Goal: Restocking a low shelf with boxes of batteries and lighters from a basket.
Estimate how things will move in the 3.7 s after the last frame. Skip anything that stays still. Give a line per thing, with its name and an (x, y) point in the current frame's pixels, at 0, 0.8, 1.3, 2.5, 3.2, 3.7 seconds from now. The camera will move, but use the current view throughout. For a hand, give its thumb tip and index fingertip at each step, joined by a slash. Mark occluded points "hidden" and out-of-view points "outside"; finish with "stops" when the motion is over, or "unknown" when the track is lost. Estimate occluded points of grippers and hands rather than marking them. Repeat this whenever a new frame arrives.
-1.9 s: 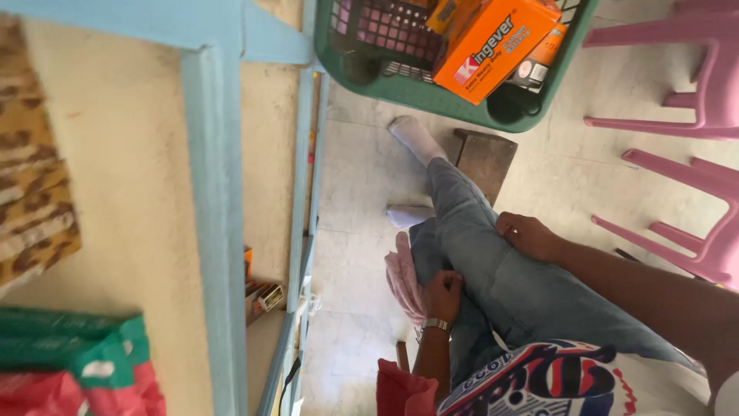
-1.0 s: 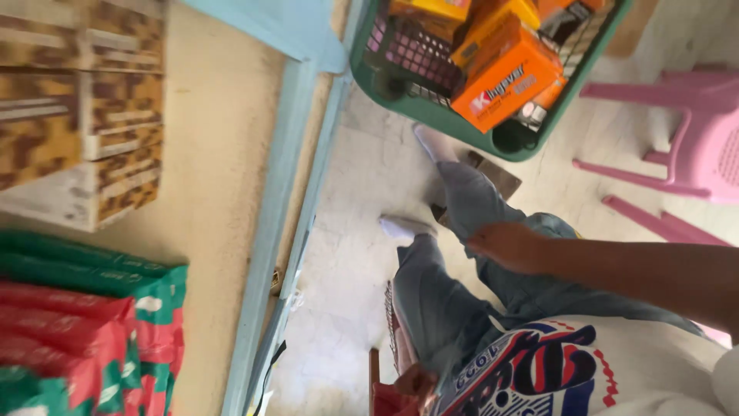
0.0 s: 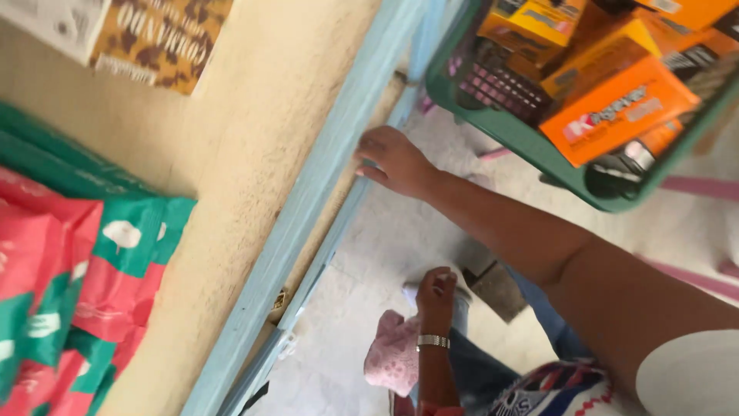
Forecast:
pink patterned towel: (393, 352) (365, 321) (376, 333) (386, 383) (384, 332) (405, 320)
left hand: (454, 275)/(450, 272) (420, 246)/(411, 242) (430, 257)/(422, 255) outside (325, 386)/(317, 392) (309, 399)/(301, 400)
right hand: (361, 173)/(357, 156) (374, 172)/(390, 177) (380, 184)/(393, 186) (378, 332)/(369, 324) (457, 234)/(440, 229) (500, 209)/(482, 215)

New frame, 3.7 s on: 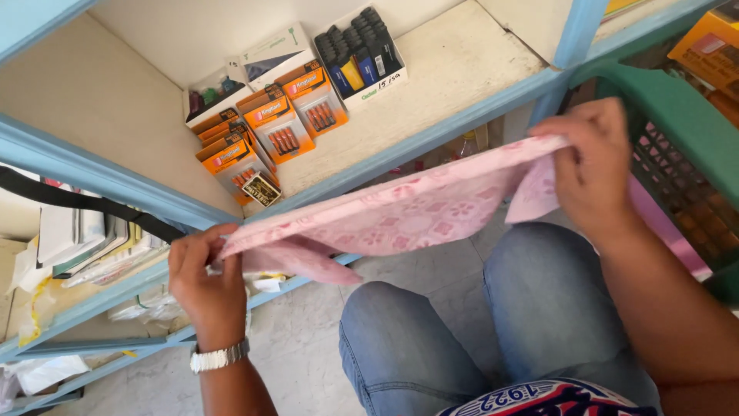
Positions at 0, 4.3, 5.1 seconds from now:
pink patterned towel: (393, 217) (542, 296) (542, 296)
open white box of black-topped lighters: (359, 58) (359, 58) (377, 81)
left hand: (243, 251)/(237, 233) (309, 306)/(318, 270) (382, 142)/(368, 113)
right hand: (561, 147)/(537, 138) (430, 136)/(421, 130) (415, 84)/(423, 83)

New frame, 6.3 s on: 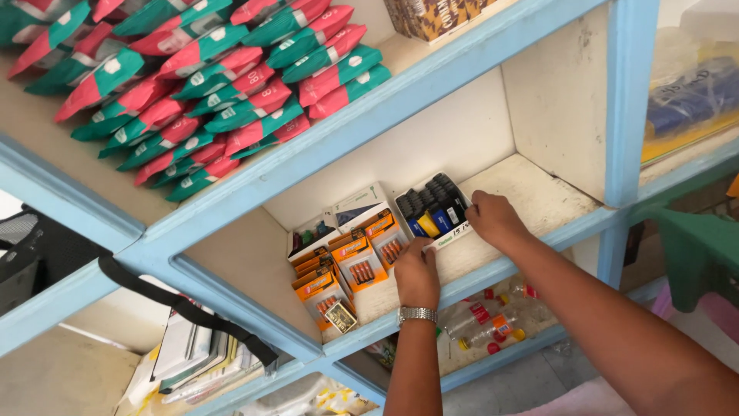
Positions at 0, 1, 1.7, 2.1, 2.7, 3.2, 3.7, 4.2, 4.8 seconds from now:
bunch of orange battery blister packs: (358, 261) (358, 261) (358, 261) (358, 261) (359, 265) (367, 254) (382, 233) (321, 294) (305, 294)
small camouflage matchbox: (341, 317) (341, 317) (324, 313) (325, 309) (326, 297) (319, 304) (368, 283) (356, 284) (356, 284)
left hand: (432, 251)/(430, 243) (431, 252)/(430, 239) (334, 318)/(304, 294) (329, 315)/(303, 293) (330, 300)/(313, 279) (333, 299)/(306, 283) (376, 281)/(337, 259) (353, 324)/(319, 307) (338, 320)/(305, 300)
right hand: (471, 209)/(475, 208) (475, 213)/(483, 210) (375, 278)/(371, 251) (367, 272)/(369, 261) (360, 280)/(356, 258) (376, 263)/(372, 243) (387, 247)/(391, 230) (336, 296)/(338, 283) (334, 304)/(317, 270)

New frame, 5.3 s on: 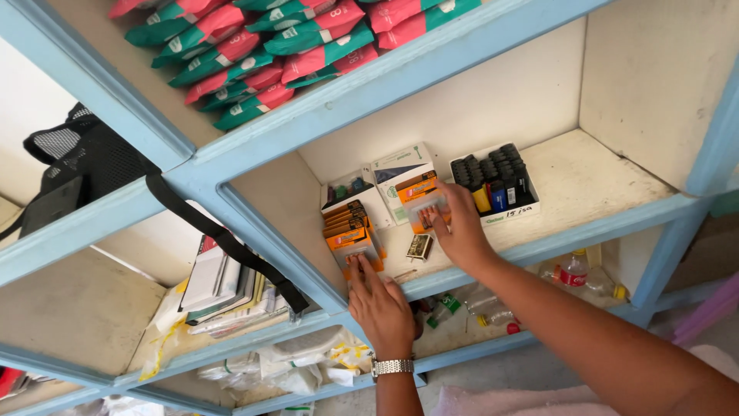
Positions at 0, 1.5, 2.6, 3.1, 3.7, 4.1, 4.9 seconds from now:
open white box of black-topped lighters: (497, 185) (497, 185) (497, 185) (497, 185) (497, 185) (501, 203) (500, 207)
bunch of orange battery blister packs: (354, 250) (348, 232) stops
bunch of orange battery blister packs: (424, 202) (348, 259) (357, 255) stops
small camouflage matchbox: (419, 246) (419, 246) (404, 260) (392, 275) (412, 270) stops
left hand: (387, 280)/(361, 256) (389, 286)/(362, 266) (390, 284)/(376, 270) (394, 284)/(380, 271) (483, 238)/(489, 213) (490, 243)/(493, 237) (502, 249)/(501, 249)
right hand: (438, 217)/(437, 181) (382, 265)/(375, 255) (426, 267)/(405, 255) (411, 270)/(391, 270) (553, 202)/(553, 186) (542, 214)/(550, 215) (539, 214)/(542, 208)

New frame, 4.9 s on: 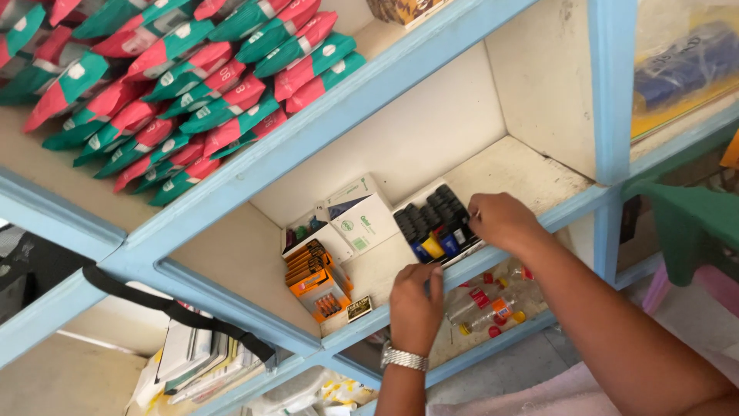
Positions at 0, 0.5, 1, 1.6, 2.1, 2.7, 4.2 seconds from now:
open white box of black-topped lighters: (438, 225) (444, 217) (449, 215) (453, 216) (448, 213) (432, 213) (354, 262)
left hand: (437, 269)/(438, 268) (466, 259)/(463, 256) (403, 253)/(391, 234) (418, 235)/(410, 238) (425, 244)/(421, 236) (413, 250)/(409, 240) (339, 298)/(330, 284)
right hand: (472, 226)/(474, 219) (484, 204)/(473, 195) (488, 198)/(484, 192) (495, 197)/(490, 193) (489, 194)/(486, 191) (473, 192)/(468, 187) (391, 279)/(383, 252)

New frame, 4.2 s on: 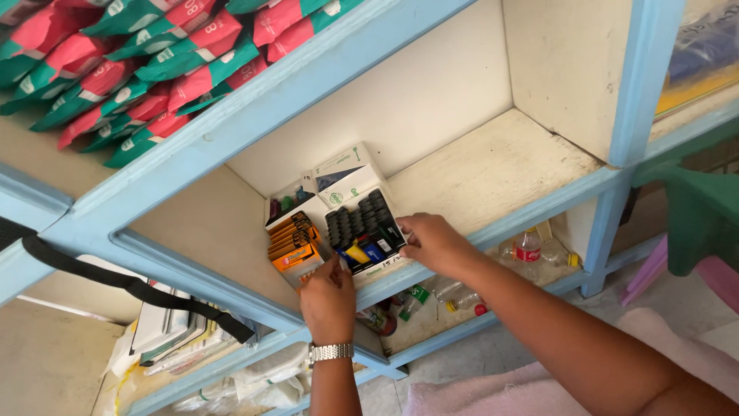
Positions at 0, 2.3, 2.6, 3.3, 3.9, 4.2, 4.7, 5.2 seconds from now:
open white box of black-topped lighters: (365, 235) (417, 243) stops
green plastic basket of battery boxes: (704, 214) (704, 214) (704, 214) (704, 214) outside outside outside outside
right hand: (402, 255)/(395, 225) (530, 233)/(521, 224) (557, 211)/(547, 193) (735, 399)/(710, 347) outside outside outside outside

